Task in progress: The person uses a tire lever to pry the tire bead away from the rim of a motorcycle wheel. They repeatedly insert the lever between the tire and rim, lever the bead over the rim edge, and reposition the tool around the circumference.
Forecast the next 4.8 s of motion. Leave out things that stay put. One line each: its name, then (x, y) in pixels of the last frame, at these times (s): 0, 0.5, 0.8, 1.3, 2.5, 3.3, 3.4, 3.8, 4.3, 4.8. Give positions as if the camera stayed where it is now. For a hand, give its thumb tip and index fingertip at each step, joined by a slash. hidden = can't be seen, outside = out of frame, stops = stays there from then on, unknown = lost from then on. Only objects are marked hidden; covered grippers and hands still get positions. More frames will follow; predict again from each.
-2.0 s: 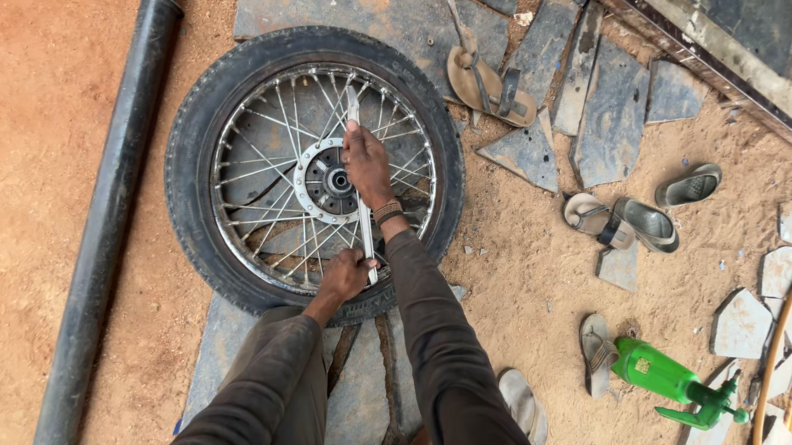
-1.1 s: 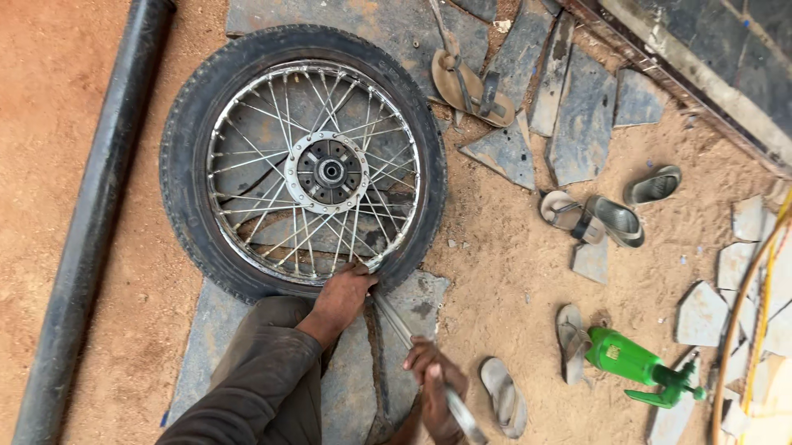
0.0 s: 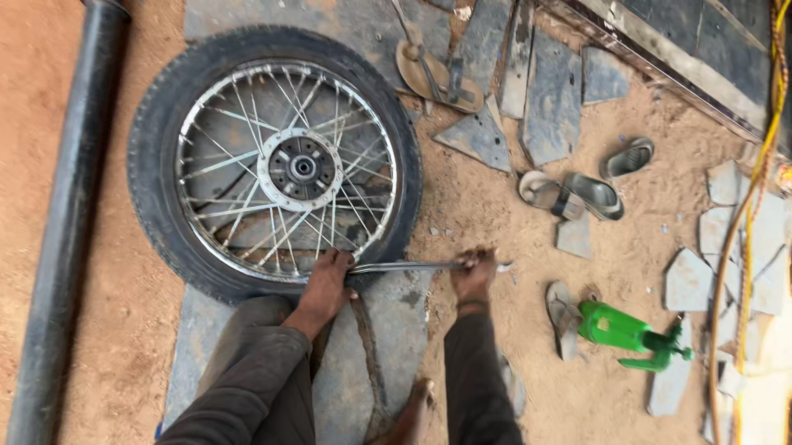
metal tire lever: (428, 266) (471, 221) (415, 183) (404, 159) (359, 146) (337, 152) (340, 151) (358, 150) (396, 215) (429, 282)
spoked motorcycle wheel with tire: (277, 167) (281, 163) (274, 174) (279, 159) (284, 162) (286, 157) (288, 154) (287, 155) (289, 160) (290, 161)
left hand: (355, 296)/(354, 262) (377, 275)/(361, 240) (376, 249)/(366, 235) (373, 247)/(370, 226) (379, 254)/(367, 233) (382, 271)/(354, 221) (380, 269)/(358, 221) (379, 273)/(354, 215) (383, 277)/(363, 223) (385, 281)/(379, 230)
right hand: (505, 263)/(489, 263) (543, 185)/(514, 193) (445, 118)/(425, 131) (411, 81)/(397, 103) (345, 80)/(337, 115) (315, 95)/(313, 123) (323, 99)/(322, 127) (347, 89)/(341, 117) (412, 200)/(394, 218) (441, 289)/(429, 297)

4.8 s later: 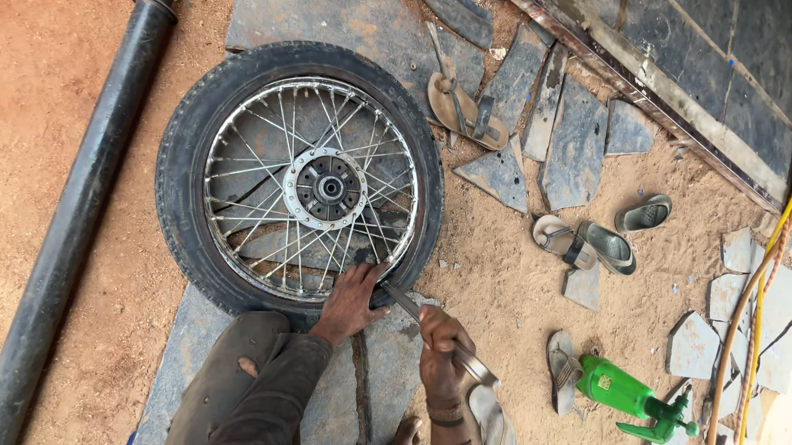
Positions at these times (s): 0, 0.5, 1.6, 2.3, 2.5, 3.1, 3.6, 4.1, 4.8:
metal tire lever: (436, 331) (457, 355) (520, 248) (453, 194) (417, 183) (388, 161) (366, 158) (336, 167) (390, 201)
left hand: (385, 318)/(384, 264) (388, 312)/(385, 271) (382, 315)/(373, 285) (410, 245)/(410, 237) (390, 241)/(394, 239) (395, 233)/(394, 228) (391, 229)/(390, 230) (383, 234)/(382, 236) (396, 247)/(397, 239)
right hand: (448, 341)/(434, 346) (517, 368)/(487, 388) (583, 226)/(545, 232) (460, 160)/(444, 161) (406, 157)/(404, 164) (367, 129)/(371, 141) (344, 101)/(345, 134) (309, 128)/(316, 153) (369, 187)/(387, 204)

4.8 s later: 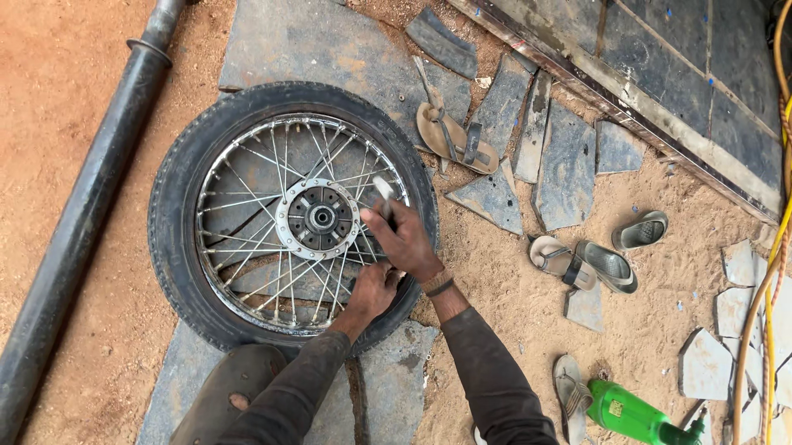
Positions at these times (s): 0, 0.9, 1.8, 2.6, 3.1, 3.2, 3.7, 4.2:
metal tire lever: (387, 229) (475, 318) (462, 307) (321, 301) (291, 251) (292, 250) (288, 220) (266, 223)
left hand: (397, 272)/(397, 265) (387, 329)/(388, 303) (364, 337)/(345, 277) (238, 266)/(221, 237) (204, 254)/(116, 217) (202, 255)/(117, 219) (192, 251)/(121, 214) (189, 253)/(113, 214)
right hand: (367, 216)/(385, 231) (519, 267)/(503, 286) (520, 293)/(499, 311) (304, 295)/(308, 292) (291, 252)/(298, 246) (292, 251)/(300, 245) (277, 220)/(284, 217) (237, 234)/(251, 229)

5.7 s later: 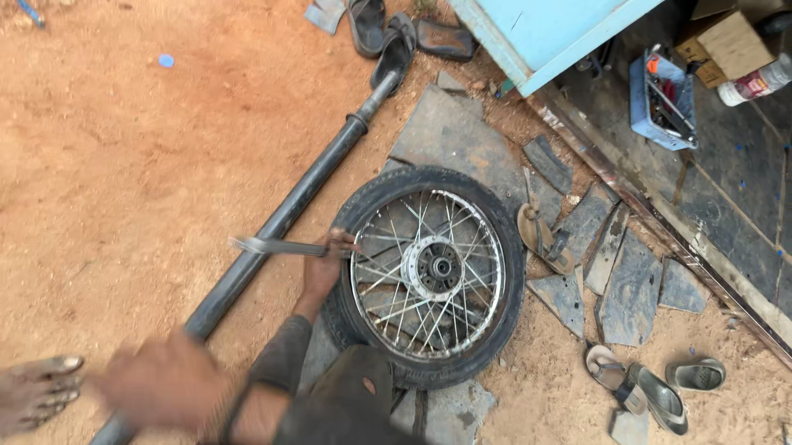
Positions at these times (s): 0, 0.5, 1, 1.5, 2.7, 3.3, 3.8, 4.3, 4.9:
metal tire lever: (295, 248) (333, 173) (300, 168) (307, 171) (425, 360) (420, 318) (450, 306) (431, 315) (436, 343)
spoked motorcycle wheel with tire: (423, 274) (423, 274) (423, 274) (423, 274) (423, 274) (421, 269) (412, 271) (418, 276) (427, 293)
left hand: (337, 230)/(351, 239) (343, 169)/(353, 181) (310, 148)/(323, 170) (312, 137)/(326, 163) (425, 398)/(440, 366) (354, 270)/(311, 253) (360, 324)/(313, 315) (360, 328)/(315, 315) (352, 291)/(311, 256)
right hand: (124, 396)/(126, 385) (383, 343)/(378, 333) (399, 405)/(398, 396) (402, 377)/(416, 354) (437, 392)/(430, 380) (436, 359)/(435, 363) (473, 345)/(474, 336) (431, 353)/(443, 351) (461, 377)/(457, 367)

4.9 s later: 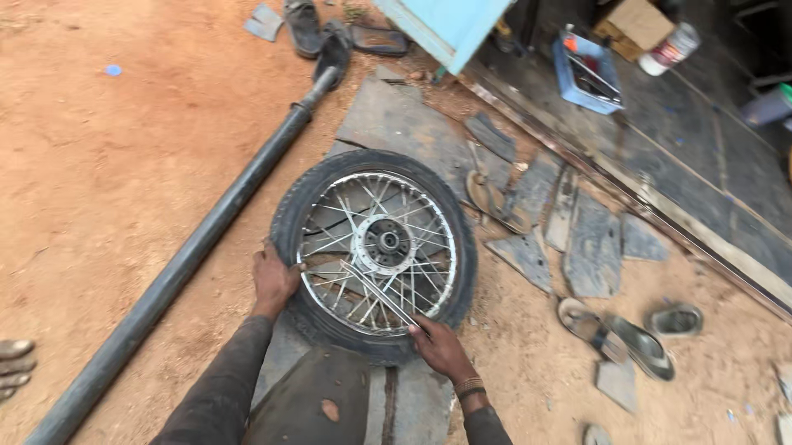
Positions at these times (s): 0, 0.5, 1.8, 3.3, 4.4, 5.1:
metal tire lever: (386, 300) (362, 268) (365, 196) (430, 337) (440, 294) (430, 271)
spoked motorcycle wheel with tire: (374, 256) (374, 255) (375, 256) (382, 242) (376, 247) (377, 251)
left hand: (303, 265)/(259, 235) (296, 269)/(253, 236) (299, 273)/(258, 241) (347, 341)/(364, 311) (322, 340)/(349, 317) (329, 332)/(350, 318)
right hand: (410, 327)/(409, 321) (369, 270)/(370, 282) (345, 202)/(364, 200) (434, 327)/(423, 334) (428, 302)/(441, 294) (418, 280)/(426, 269)

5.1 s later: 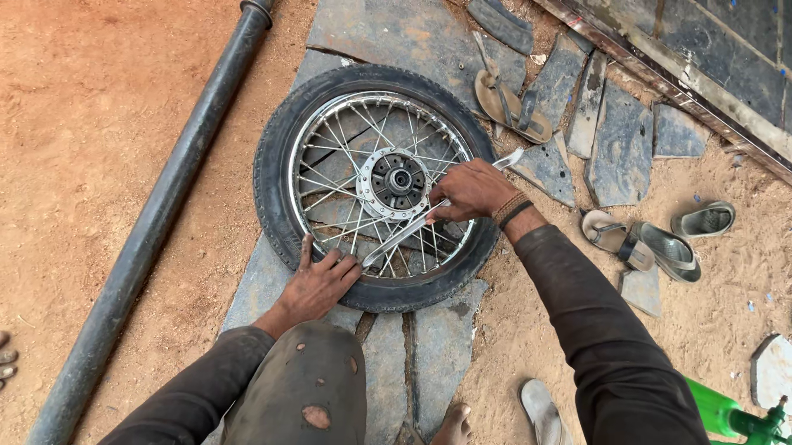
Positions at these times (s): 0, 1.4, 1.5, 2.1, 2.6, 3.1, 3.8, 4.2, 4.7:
metal tire lever: (442, 208) (444, 242) (447, 251) (464, 278) (450, 233) (428, 219) (433, 229) (449, 278) (439, 316)
left hand: (337, 283)/(357, 265) (342, 283)/(356, 267) (344, 283)/(356, 270) (344, 283)/(355, 268) (332, 290)/(355, 268) (331, 293)/(355, 272) (356, 318)/(360, 262) (360, 307)/(362, 270) (360, 289)/(367, 270)
right hand: (430, 219)/(437, 205) (426, 247)/(436, 255) (429, 257)/(436, 263) (460, 278)/(448, 276) (444, 234)/(437, 236) (427, 224)/(419, 220) (417, 238)/(426, 252) (431, 284)/(423, 270) (426, 325)/(412, 295)

